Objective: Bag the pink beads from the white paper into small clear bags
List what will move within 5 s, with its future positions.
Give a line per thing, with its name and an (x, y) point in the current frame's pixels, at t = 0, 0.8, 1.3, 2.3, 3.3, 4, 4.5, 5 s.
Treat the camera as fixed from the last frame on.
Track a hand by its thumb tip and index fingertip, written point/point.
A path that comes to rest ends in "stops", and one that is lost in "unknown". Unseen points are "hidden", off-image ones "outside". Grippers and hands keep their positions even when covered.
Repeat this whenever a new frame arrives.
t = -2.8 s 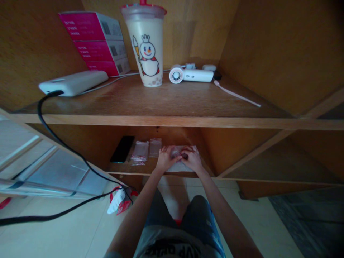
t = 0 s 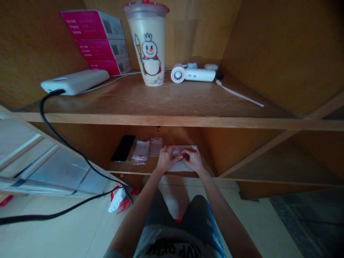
white paper sheet: (182, 160) (190, 164) (191, 164) (186, 160) (181, 158) stops
left hand: (182, 157)/(176, 148) (181, 157)/(177, 148) (182, 158)/(178, 149) (178, 152)/(173, 145) (180, 154)/(174, 146) (178, 153)/(173, 144) (171, 147)/(167, 142) (171, 147)/(172, 148)
right hand: (184, 157)/(180, 155) (188, 160)/(185, 159) (187, 162)/(185, 161) (177, 162)/(178, 151) (184, 155)/(184, 154) (177, 151)/(176, 154) (182, 147)/(181, 146) (181, 149)/(180, 148)

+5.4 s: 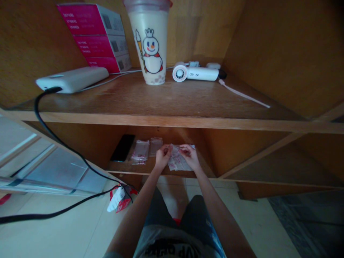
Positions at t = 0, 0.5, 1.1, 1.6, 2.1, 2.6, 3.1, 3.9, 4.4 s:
small clear plastic bag: (175, 156) (174, 158) (174, 158) (175, 159) (174, 160) (174, 160) (175, 158) (173, 157) (138, 150)
left hand: (172, 147)/(172, 148) (172, 148)/(172, 151) (175, 151)/(174, 151) (176, 152)/(176, 152) (175, 151)/(176, 152) (176, 152)/(177, 152) (172, 150)/(174, 150) (168, 149)/(169, 149) (136, 143)/(134, 143)

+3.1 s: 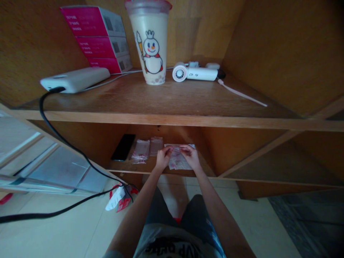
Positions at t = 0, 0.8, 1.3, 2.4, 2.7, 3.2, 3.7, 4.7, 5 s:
small clear plastic bag: (175, 157) (173, 156) (139, 149) stops
small clear plastic bag: hidden hidden (157, 146) (157, 145) (157, 143) (171, 147) (175, 149) (173, 149) (172, 150)
left hand: (172, 149)/(174, 149) (169, 148)/(169, 148) (136, 143)/(135, 143) (159, 151)/(159, 152) (160, 148)/(160, 148) (165, 143)/(164, 144) (179, 159)/(178, 143) (178, 157)/(176, 144) (176, 156)/(173, 144)

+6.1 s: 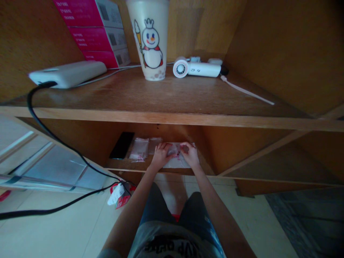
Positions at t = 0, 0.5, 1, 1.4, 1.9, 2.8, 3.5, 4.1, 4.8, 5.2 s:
left hand: (176, 155)/(172, 146) (176, 155)/(173, 147) (176, 155)/(173, 147) (176, 156)/(173, 147) (176, 155)/(173, 147) (175, 154)/(172, 146) (175, 155)/(172, 146) (176, 156)/(172, 144) (173, 152)/(168, 148) (167, 145)/(169, 146)

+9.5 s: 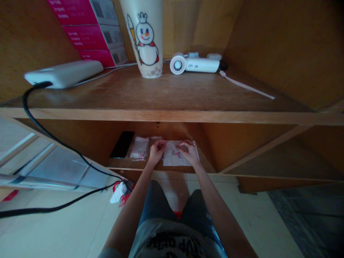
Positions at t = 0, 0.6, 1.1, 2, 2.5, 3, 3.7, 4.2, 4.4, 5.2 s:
left hand: (165, 145)/(166, 143) (165, 144)/(166, 142) (165, 143)/(163, 140) (167, 145)/(167, 144) (168, 145)/(168, 147) (168, 146)/(168, 148) (169, 147)/(170, 148) (170, 148)/(171, 148) (170, 147)/(170, 149) (166, 146)/(166, 147)

